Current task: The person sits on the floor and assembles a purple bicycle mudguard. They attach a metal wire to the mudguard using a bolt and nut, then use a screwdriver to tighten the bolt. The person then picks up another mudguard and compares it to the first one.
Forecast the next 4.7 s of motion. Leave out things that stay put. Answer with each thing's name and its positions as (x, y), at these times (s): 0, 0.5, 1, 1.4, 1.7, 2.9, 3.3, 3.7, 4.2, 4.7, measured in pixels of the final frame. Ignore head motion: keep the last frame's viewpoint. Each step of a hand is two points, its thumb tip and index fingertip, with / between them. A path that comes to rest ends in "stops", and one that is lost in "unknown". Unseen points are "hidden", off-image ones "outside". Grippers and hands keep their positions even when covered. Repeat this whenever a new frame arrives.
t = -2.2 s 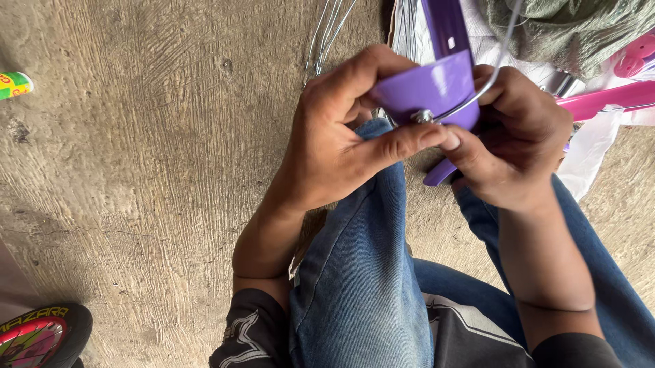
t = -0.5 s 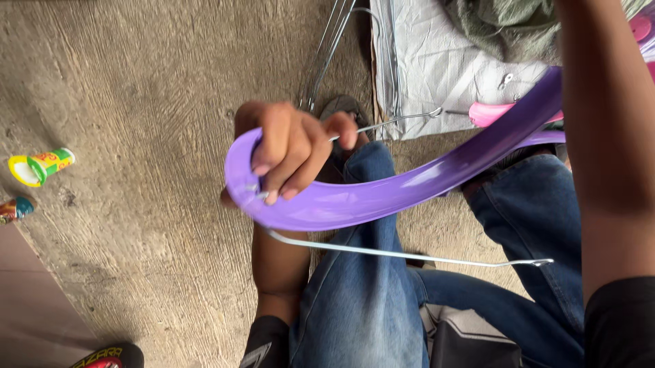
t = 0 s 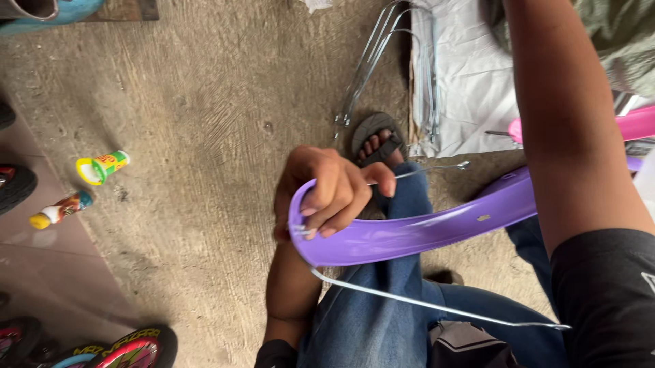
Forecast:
purple bicycle mudguard: (420, 233) (400, 291) (450, 312) (473, 316) (477, 316) (472, 318) (472, 319) (472, 319) (469, 320) (467, 320)
bent metal wire stay: (409, 300) (414, 302) (465, 322) (483, 334) (487, 324) (482, 330) (483, 339) (482, 338) (481, 332) (486, 324)
small silver bolt: (301, 230) (352, 219) (397, 209) (419, 214) (424, 211) (423, 217) (418, 217) (428, 219) (429, 215) (434, 209)
left hand: (271, 234)/(303, 208) (334, 202)/(375, 194) (383, 216)/(442, 193) (406, 220)/(460, 200) (412, 220)/(468, 195) (411, 224)/(474, 193) (409, 221)/(472, 187) (415, 223)/(478, 196) (418, 223)/(484, 192) (425, 214)/(482, 181)

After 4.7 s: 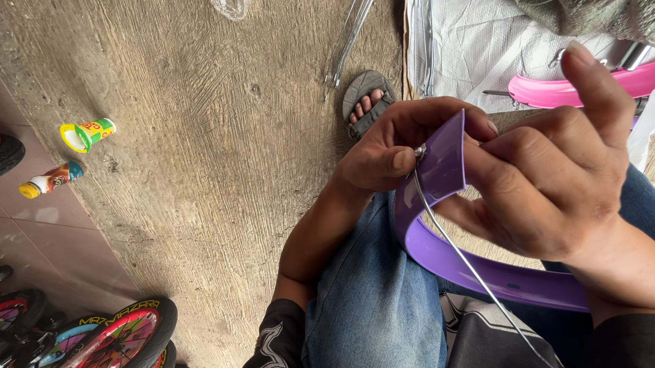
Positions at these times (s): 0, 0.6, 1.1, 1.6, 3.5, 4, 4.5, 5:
purple bicycle mudguard: (450, 264) (443, 262) (441, 261) (439, 257) (375, 193) (377, 239) (439, 251) (433, 201)
bent metal wire stay: (471, 268) (469, 260) (470, 261) (467, 257) (338, 206) (396, 222) (490, 242) (506, 188)
small silver bolt: (420, 152) (416, 151) (409, 151) (395, 142) hidden hidden (375, 139) (402, 111)
left hand: (409, 156)/(472, 121) (403, 155)/(463, 119) (400, 157)/(458, 119) (380, 145)/(441, 112) (288, 151)/(356, 122) (305, 142)/(371, 80) (361, 152)/(412, 81) (392, 129)/(419, 55)
right hand: (435, 168)/(463, 143) (432, 157)/(457, 141) (416, 169)/(450, 140) (415, 149)/(435, 128) unknown

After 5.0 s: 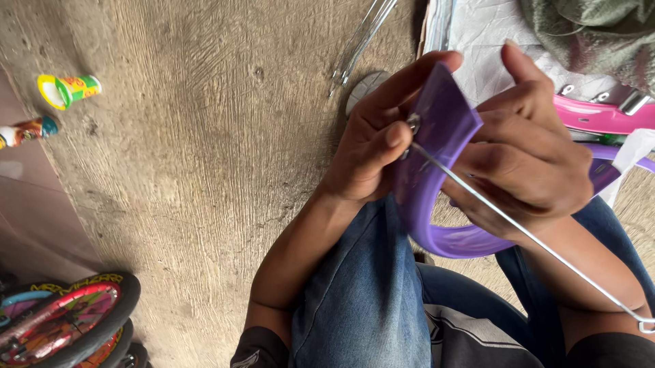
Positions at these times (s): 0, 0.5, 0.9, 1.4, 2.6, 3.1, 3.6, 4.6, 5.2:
purple bicycle mudguard: (430, 220) (453, 127) (458, 131) (465, 133) (412, 170) (408, 164) stops
bent metal wire stay: (507, 218) (494, 153) (492, 158) (495, 176) (381, 159) (387, 155) stops
small silver bolt: (412, 122) (440, 112) (439, 124) (435, 142) (401, 40) (412, 55) (415, 58) stops
left hand: (401, 139)/(437, 67) (432, 132)/(428, 48) (449, 145)/(432, 62) (434, 168)/(427, 74) (390, 78)/(383, 48) (398, 81)/(392, 40) (401, 81)/(397, 44) (409, 85)/(400, 48) (414, 94)/(396, 49)
right hand: (418, 169)/(437, 156) (435, 137)/(450, 121) (436, 140)/(451, 126) (444, 168)/(444, 139) (400, 80)/(411, 64) (408, 89)/(427, 78) (415, 87)/(429, 75) (407, 94)/(428, 80) (417, 109)/(435, 78)

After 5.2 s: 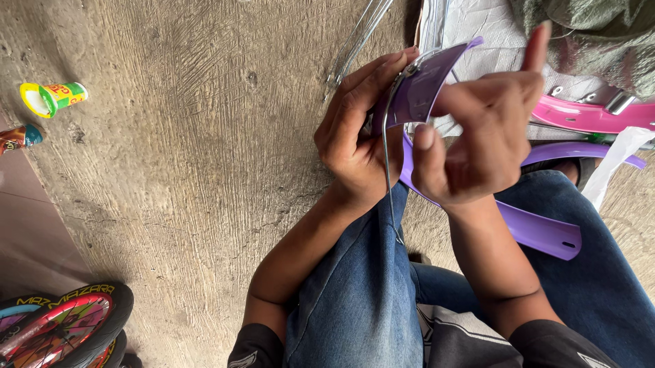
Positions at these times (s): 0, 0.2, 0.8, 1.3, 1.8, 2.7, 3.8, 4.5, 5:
purple bicycle mudguard: (407, 174) (406, 176) (412, 127) (414, 115) (414, 179) (465, 115) (399, 217) (543, 155) (409, 26)
bent metal wire stay: (386, 164) (382, 162) (385, 164) (386, 166) (391, 168) (418, 155) (430, 187) (593, 201) (508, 45)
small silver bolt: (409, 70) (403, 69) (412, 71) (409, 74) (420, 78) (444, 98) hidden (534, 209) (488, 121)
green-handled screwdriver: (585, 135) (585, 135) (585, 135) (585, 135) (585, 135) (585, 135) (585, 135) (585, 135) outside
left hand: (411, 101)/(392, 56) (407, 103)/(389, 57) (412, 110)/(392, 59) (415, 110)/(395, 58) (404, 94)/(403, 59) (442, 116)/(415, 73) (289, 170)/(277, 109) (541, 219)/(532, 189) (490, 107)/(487, 87)
right hand: (415, 117)/(431, 85) (410, 117)/(426, 81) (406, 129)/(426, 88) (410, 125)/(431, 86) (408, 102)/(435, 86) (429, 119)/(452, 83) (607, 154)/(605, 103) (587, 145)/(604, 137) (603, 152)/(625, 137)

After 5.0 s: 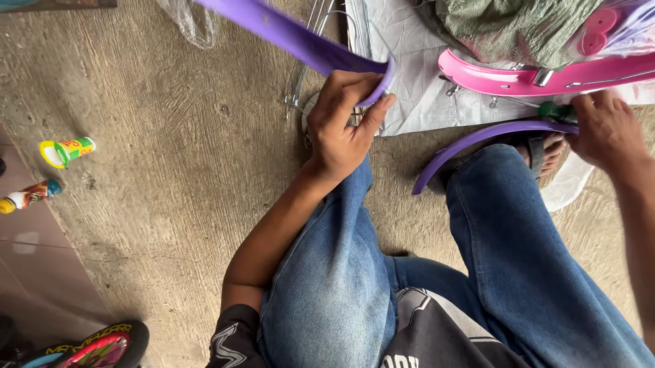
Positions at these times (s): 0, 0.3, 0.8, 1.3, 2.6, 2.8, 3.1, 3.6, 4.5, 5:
purple bicycle mudguard: (302, 43) (300, 60) (326, 76) (325, 73) (325, 70) (322, 71) (324, 69) (321, 68) (317, 68) (311, 81)
bent metal wire stay: (384, 43) (388, 60) (396, 121) hidden (398, 95) (394, 94) (395, 93) (390, 90) (383, 80) (386, 86)
small silver bolt: (380, 105) (379, 85) (391, 97) (402, 108) (390, 105) (385, 103) (388, 103) (382, 101) (377, 95) (380, 101)
green-handled screwdriver: (537, 107) (524, 124) (548, 192) (521, 175) (518, 171) (513, 165) (516, 167) (504, 164) (499, 166) (494, 173)
left hand: (388, 95)/(378, 78) (385, 92)/(374, 83) (400, 116)/(400, 97) (395, 114)/(394, 97) (383, 110)/(383, 94) (381, 109)/(380, 92) (382, 108)/(381, 91) (379, 107)/(376, 92) (374, 99)/(371, 88) (377, 106)/(375, 96)
right hand: (565, 129)/(581, 111) (549, 164)/(569, 135) (578, 257)/(593, 228) (554, 245)/(567, 207) (560, 250)/(589, 205) (560, 235)/(576, 209) (561, 243)/(578, 205) (561, 230)/(564, 206) (548, 244)/(576, 209) (579, 223)/(553, 213)

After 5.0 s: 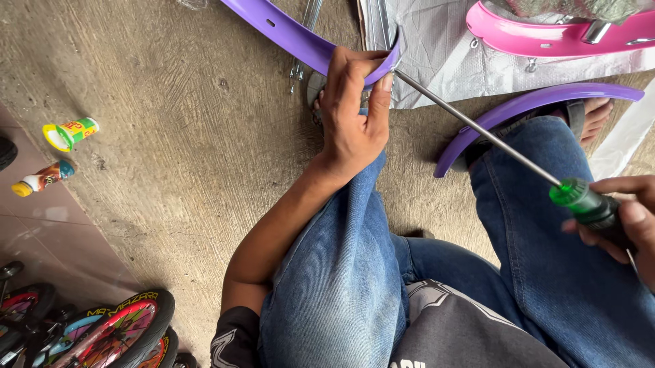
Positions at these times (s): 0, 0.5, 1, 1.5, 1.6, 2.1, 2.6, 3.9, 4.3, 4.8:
purple bicycle mudguard: (312, 47) (312, 41) (310, 38) (310, 30) (312, 29) (315, 26) (315, 28) (305, 28) (305, 22) (304, 22)
bent metal wire stay: (401, 49) (405, 45) (398, 48) (398, 40) (399, 40) (398, 26) (400, 30) (384, 28) (382, 22) (375, 30)
small silver bolt: (394, 68) (398, 65) (391, 66) (395, 54) (392, 56) (387, 47) (389, 52) (370, 46) (366, 42) (360, 49)
green-handled screwdriver: (540, 172) (546, 162) (542, 172) (565, 162) (565, 159) (545, 166) (540, 168) (527, 159) (533, 149) (516, 166)
left hand: (391, 74)/(387, 62) (400, 72)/(389, 54) (389, 72)/(379, 61) (395, 65)/(383, 41) (392, 66)/(382, 35) (383, 61)/(374, 29) (383, 60)/(377, 37) (367, 59)/(359, 36) (364, 58)/(349, 32) (358, 61)/(343, 35)
right hand: (621, 202)/(589, 188) (594, 228)/(616, 190) (616, 216)/(594, 191) (613, 218)/(599, 192) (616, 219)/(612, 196) (601, 223)/(604, 187) (597, 226)/(600, 189) (589, 202)/(570, 174) (565, 208)/(603, 167) (555, 218)/(583, 176)

